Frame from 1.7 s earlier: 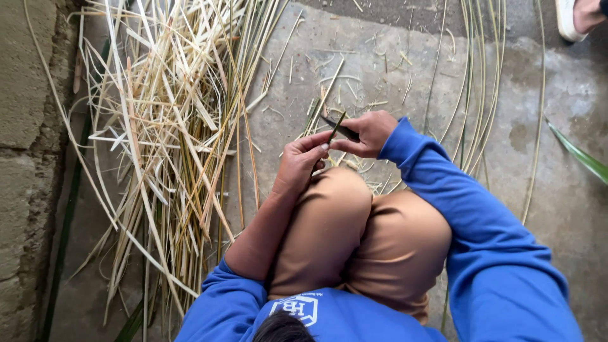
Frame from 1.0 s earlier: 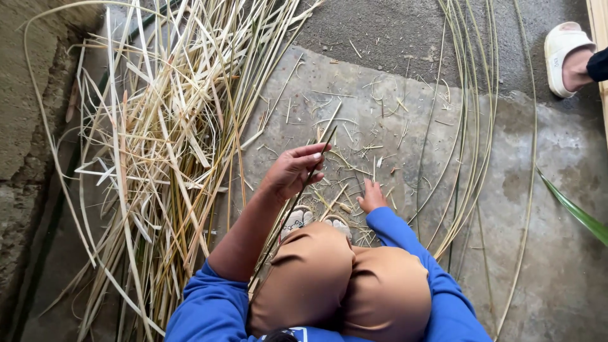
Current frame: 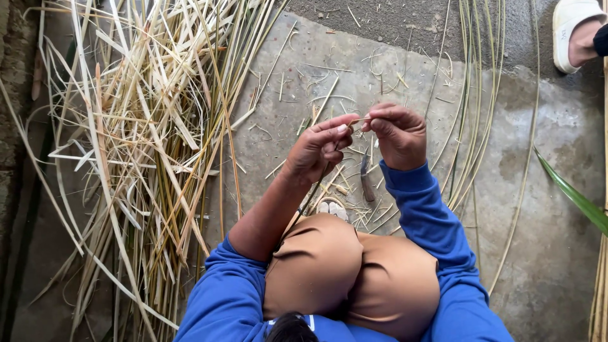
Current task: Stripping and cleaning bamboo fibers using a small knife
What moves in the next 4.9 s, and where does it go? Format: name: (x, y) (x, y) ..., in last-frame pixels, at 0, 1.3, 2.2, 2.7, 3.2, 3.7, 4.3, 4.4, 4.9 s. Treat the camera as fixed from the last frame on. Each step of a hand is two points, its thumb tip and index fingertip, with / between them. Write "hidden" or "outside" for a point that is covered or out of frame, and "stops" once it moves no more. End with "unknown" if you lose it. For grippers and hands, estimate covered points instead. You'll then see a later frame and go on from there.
long green bamboo strip: (325, 169) (333, 150) (332, 152) (333, 136) (332, 144) (332, 148) (337, 140) (334, 146) (340, 129)
pale inner bamboo strip: hidden hidden hidden hidden hidden hidden (330, 98) (322, 93) (341, 68)
left hand: (343, 127)/(352, 116) (331, 82)/(331, 123) (305, 81)/(320, 114) (327, 88)/(336, 121) (307, 89)/(320, 117) (301, 83)/(315, 107) (320, 81)/(328, 110) (312, 78)/(321, 104) (333, 79)/(336, 103)
right hand: (375, 122)/(377, 113) (366, 130)/(369, 127) (336, 153)/(336, 147) (340, 135)/(346, 126) (346, 138)/(353, 131) (333, 155)/(337, 147) (337, 150)/(342, 136) (333, 156)/(338, 142) (341, 137)/(348, 124)

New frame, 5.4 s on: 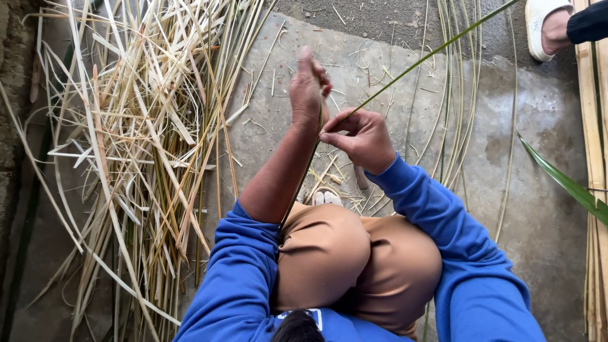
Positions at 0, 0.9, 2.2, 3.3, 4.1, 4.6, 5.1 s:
long green bamboo strip: (326, 131) (329, 131) (336, 118) (322, 140) (327, 129) (340, 105) (320, 142)
pale inner bamboo strip: hidden hidden (324, 49) (299, 40) (303, 45) (339, 49) (296, 44)
left hand: (305, 54)/(315, 74) (324, 58)/(332, 83) (321, 67)/(329, 88) (297, 54)/(310, 73) (300, 56)/(312, 76) (328, 66)/(337, 81) (294, 56)/(306, 74)
right hand: (325, 141)/(329, 129) (324, 136)/(333, 126) (336, 129)/(340, 114) (322, 148)/(325, 137) (325, 139)/(328, 125) (341, 112)/(347, 101) (321, 150)/(322, 139)

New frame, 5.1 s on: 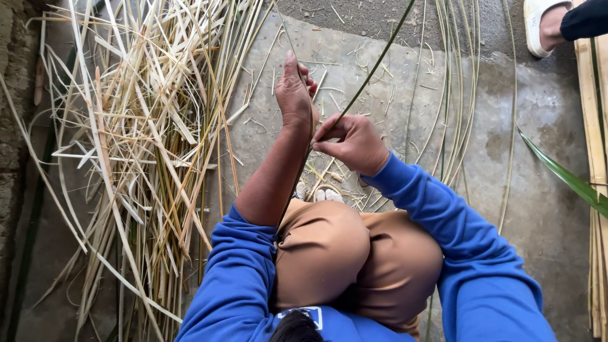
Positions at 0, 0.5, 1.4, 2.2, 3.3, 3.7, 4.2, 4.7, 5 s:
long green bamboo strip: (317, 141) (326, 116) (328, 110) (336, 99) (328, 110) (320, 132) (332, 106) (321, 131) (337, 99)
pale inner bamboo strip: (291, 45) (313, 50) (296, 51) (314, 53) (316, 52) (296, 50) (318, 56) (295, 49) (329, 57)
left hand: (289, 56)/(301, 74) (313, 66)/(319, 87) (300, 64)/(312, 87) (313, 67)/(325, 86) (312, 66)/(322, 84) (293, 54)/(307, 73) (316, 69)/(325, 87) (298, 59)/(311, 78) (324, 72)/(333, 84)
right hand: (318, 149)/(319, 138) (328, 124)/(330, 111) (329, 119)/(330, 104) (336, 105)/(342, 94) (328, 119)/(332, 104) (320, 140)/(323, 129) (332, 115)/(336, 102) (320, 139)/(322, 130) (334, 104)/(341, 98)

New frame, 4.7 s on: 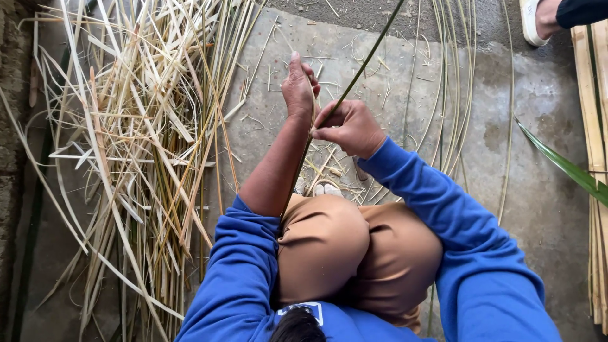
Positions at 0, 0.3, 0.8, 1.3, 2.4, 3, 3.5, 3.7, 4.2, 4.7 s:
long green bamboo strip: (317, 127) (332, 95) (323, 122) (341, 86) (337, 95) (343, 84) (337, 110) (333, 109) (338, 106) (325, 137)
pale inner bamboo strip: (290, 46) (324, 52) (300, 46) (332, 49) (313, 51) (334, 52) (302, 41) (315, 37) (318, 62) (306, 83)
left hand: (293, 55)/(306, 74) (319, 68)/(329, 79) (300, 57)/(314, 72) (328, 63)/(335, 80) (310, 64)/(326, 75) (330, 63)/(342, 75) (299, 50)/(316, 59) (313, 48)/(329, 59) (317, 80)/(326, 92) (302, 92)/(311, 104)
right hand: (317, 135)/(318, 127) (330, 99)/(336, 93) (320, 129)/(321, 120) (340, 90)/(346, 82) (333, 102)/(341, 91) (337, 87)/(348, 77) (335, 119)/(338, 109) (330, 122)/(333, 109) (331, 115)/(339, 102) (319, 156)/(318, 145)

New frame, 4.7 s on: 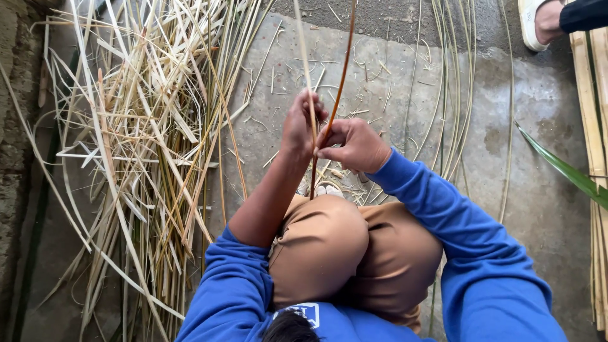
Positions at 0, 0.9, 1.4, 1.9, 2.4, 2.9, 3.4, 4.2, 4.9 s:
small knife with brown handle: (362, 176) (362, 176) (362, 176) (362, 176) (362, 176) (362, 176) (362, 176) (357, 149) (352, 173)
long green bamboo strip: (327, 133) (304, 141) (460, 100) (461, 150) (465, 177) (459, 146) hidden hidden hidden
pale inner bamboo strip: (308, 81) (298, 135) (242, 143) (211, 199) (208, 214) hidden hidden hidden hidden
thin yellow-green bamboo strip: hidden hidden hidden hidden hidden hidden hidden (270, 185) (278, 168)
left hand: (304, 89)/(313, 101) (293, 152)/(298, 158) (235, 185)/(242, 189) (205, 254)/(204, 263) (204, 276)/(202, 281) (199, 256)/(196, 250) (261, 208)/(255, 199) (264, 191)/(261, 191) (276, 179)/(277, 172)
right hand: (321, 152)/(320, 141) (307, 178)/(309, 181) (437, 126)/(434, 120) (409, 226)/(411, 227) (443, 240)/(448, 236) (412, 229)/(416, 223) (374, 196)/(377, 187) (355, 177)/(359, 165) (348, 186)/(352, 178)

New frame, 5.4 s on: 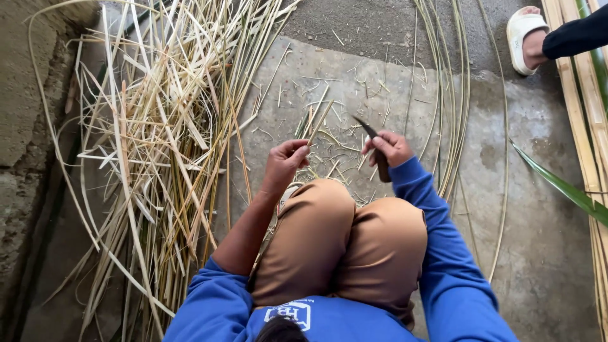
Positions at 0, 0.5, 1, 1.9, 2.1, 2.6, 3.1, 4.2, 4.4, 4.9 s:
small knife with brown handle: (377, 148) (346, 162) (344, 167) (372, 130) (381, 144) (346, 155) (350, 145) (360, 139) (355, 146) (353, 146)
thin yellow-green bamboo strip: (308, 144) (320, 137) (321, 137) (303, 170) (303, 165) (319, 143) (325, 143) (314, 145) (320, 141) (325, 141)
left hand: (306, 150)/(308, 144) (317, 138)/(322, 138) (317, 140)/(327, 151) (301, 174)/(308, 185) (298, 172)/(307, 171) (317, 146)/(322, 145) (323, 148)/(329, 147) (312, 151)/(315, 144) (316, 145)/(320, 140) (320, 143)/(324, 142)
right hand: (375, 139)/(369, 144) (336, 133)/(325, 123) (329, 142)/(321, 133) (370, 116)/(364, 111) (380, 115)/(372, 112) (337, 141)/(329, 130) (335, 139)/(336, 142) (351, 126)/(346, 132) (343, 136)/(334, 125) (338, 141)/(331, 131)

